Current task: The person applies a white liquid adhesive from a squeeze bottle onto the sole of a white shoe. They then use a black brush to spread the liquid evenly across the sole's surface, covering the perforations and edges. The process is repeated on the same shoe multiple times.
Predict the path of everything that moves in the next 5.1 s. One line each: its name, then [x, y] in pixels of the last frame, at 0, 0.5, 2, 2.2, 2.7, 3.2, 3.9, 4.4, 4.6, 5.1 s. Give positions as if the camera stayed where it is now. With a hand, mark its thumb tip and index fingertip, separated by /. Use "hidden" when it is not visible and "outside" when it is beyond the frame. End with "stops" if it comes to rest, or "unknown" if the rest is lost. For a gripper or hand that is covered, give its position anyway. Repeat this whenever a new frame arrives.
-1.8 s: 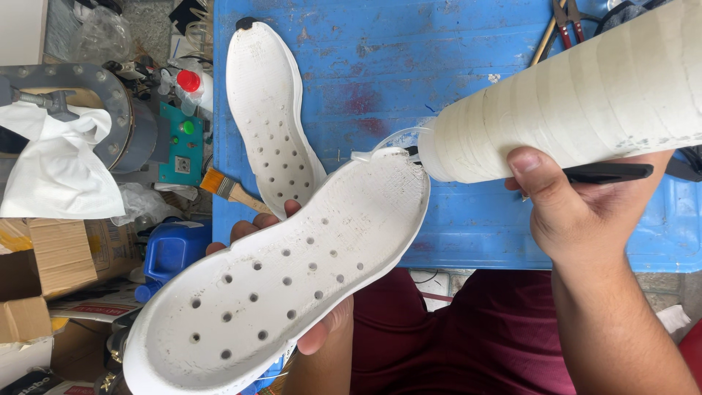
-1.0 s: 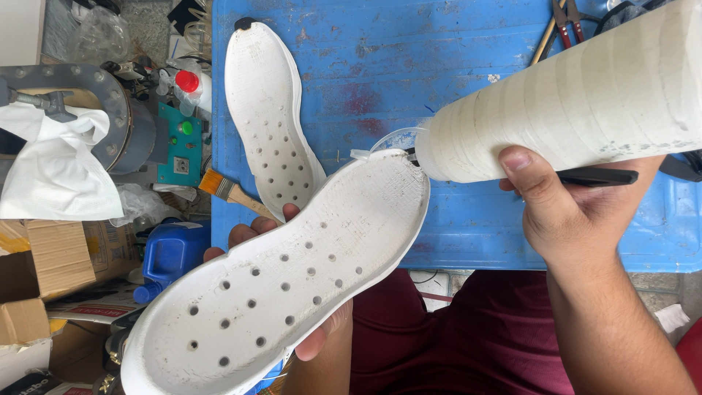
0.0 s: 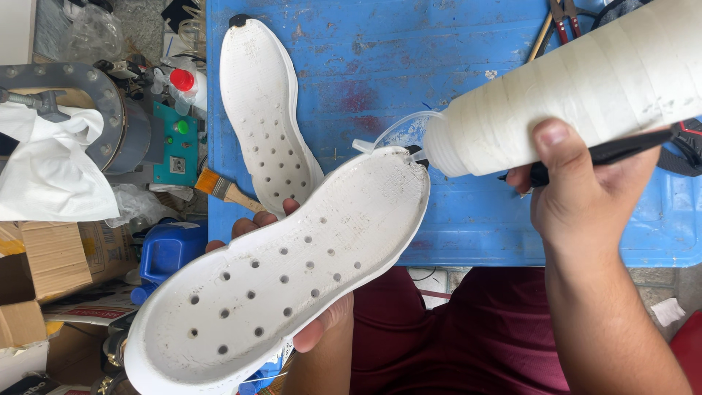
white perforated shoe sole: [279, 274] [269, 272] [264, 282] [265, 291] [277, 307] [310, 310] stops
white glue squeeze bottle: [570, 97] [502, 106] [503, 53] stops
black brush: [598, 155] [512, 163] [504, 174] [568, 160] [518, 201] [508, 209] [504, 214] [498, 223] [507, 219] [525, 217]
left hand: [286, 341]/[208, 255] [281, 347]/[204, 252] [265, 369]/[191, 251] [264, 373]/[196, 257] [285, 394]/[206, 278] [350, 328]/[242, 277] [362, 324]/[250, 276] [304, 321]/[254, 267] [356, 327]/[253, 285] [371, 323]/[243, 287]
right hand: [549, 125]/[567, 98] [551, 92]/[494, 103] [545, 122]/[509, 134] [638, 138]/[565, 140] [492, 203]/[502, 187] [481, 206]/[497, 191] [478, 205]/[502, 196] [471, 213]/[497, 205] [480, 207]/[511, 203] [495, 202]/[524, 201]

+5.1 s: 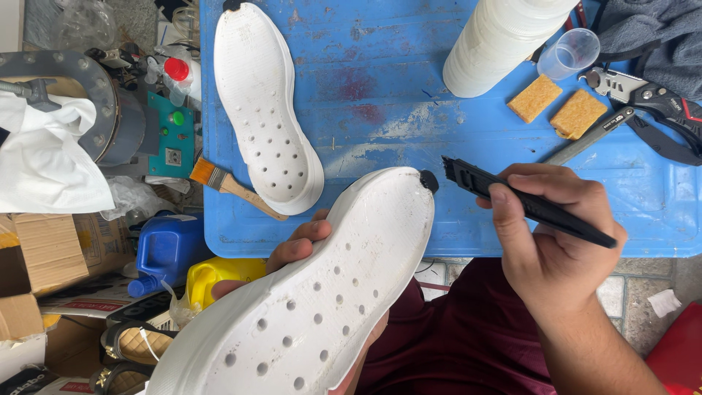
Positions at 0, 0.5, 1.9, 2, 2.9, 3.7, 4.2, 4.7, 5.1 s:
white perforated shoe sole: [307, 300] [308, 298] [289, 256] [290, 254] [311, 243] [408, 181] [410, 159] [418, 150] [435, 155]
black brush: [528, 204] [537, 209] [537, 218] [537, 218] [541, 225] [692, 288] [619, 291] [700, 341] [660, 267]
left hand: [371, 312]/[240, 275] [362, 305]/[242, 269] [247, 334]/[233, 231] [240, 334]/[231, 231] [239, 311]/[242, 217] [318, 154]/[372, 122] [353, 122]/[362, 109] [359, 84]/[333, 81] [385, 120]/[317, 98]
right hand: [497, 190]/[526, 188] [505, 198]/[537, 192] [488, 220]/[487, 203] [475, 227]/[481, 205] [504, 214]/[491, 213] [656, 279]/[670, 229] [619, 304]/[659, 248] outside/[686, 300] outside/[681, 265]

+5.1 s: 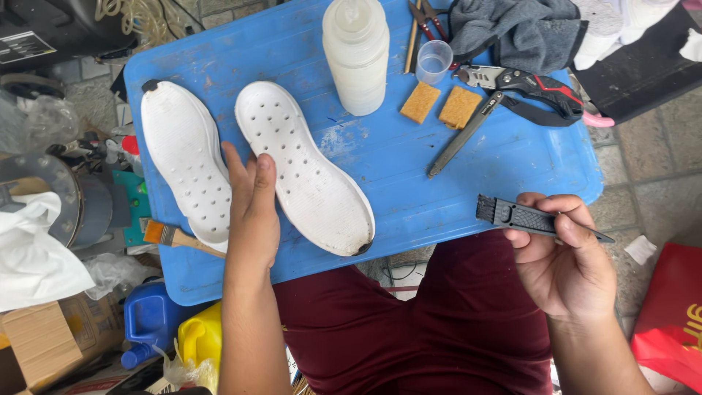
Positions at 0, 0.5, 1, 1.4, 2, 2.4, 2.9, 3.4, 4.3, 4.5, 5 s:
white glue squeeze bottle: [356, 55] [356, 55] [350, 24] [356, 19] [356, 34] stops
black brush: [537, 222] [583, 140] [465, 25] [461, 28] [469, 28] [526, 43] [696, 111] [628, 209] [458, 290] [448, 278] [422, 69]
gray cloth with black trim: [516, 31] [516, 31] [516, 31] [516, 31] [516, 31] [516, 31] [566, 24] [536, 178] [421, 298] [386, 303] [224, 314]
left hand: [262, 157]/[227, 147] [344, 157]/[294, 129] [384, 47]/outside [383, 23]/outside [373, 33]/outside outside outside [494, 183]/[503, 190] [392, 307]/[381, 286] [343, 313]/[328, 297] [159, 325]/[181, 289]
right hand: [573, 219]/[552, 216] [575, 148]/[597, 136] [458, 35]/[483, 33] [451, 44]/[477, 35] [462, 37]/[478, 22] [531, 35]/[525, 34] outside [640, 213]/[648, 235] [474, 296]/[477, 297] [470, 282]/[473, 270] [410, 76]/[419, 28]

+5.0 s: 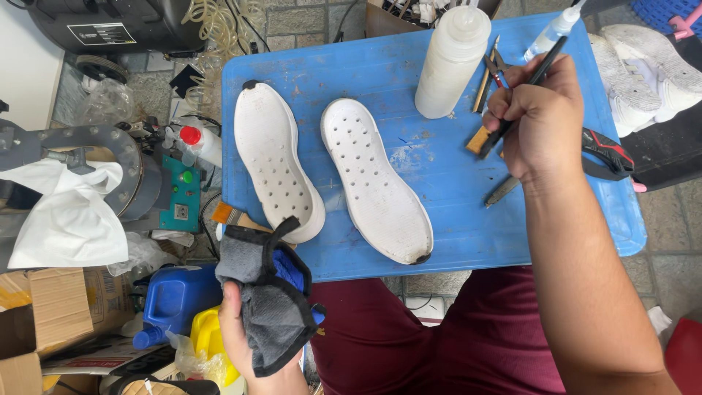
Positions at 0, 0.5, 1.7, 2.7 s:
white glue squeeze bottle: [452, 63] [472, 61] [535, 298] [550, 278]
black brush: [523, 97] [510, 65] [569, 311] [594, 304]
gray cloth with black trim: [269, 296] [321, 231] [483, 300] [495, 305]
left hand: [225, 290]/[247, 261] [271, 228]/[280, 200] [475, 277]/[487, 259] [516, 280]/[503, 260]
right hand: [511, 101]/[529, 61] [442, 76]/[484, 43] [515, 328]/[532, 256] [526, 298]/[562, 240]

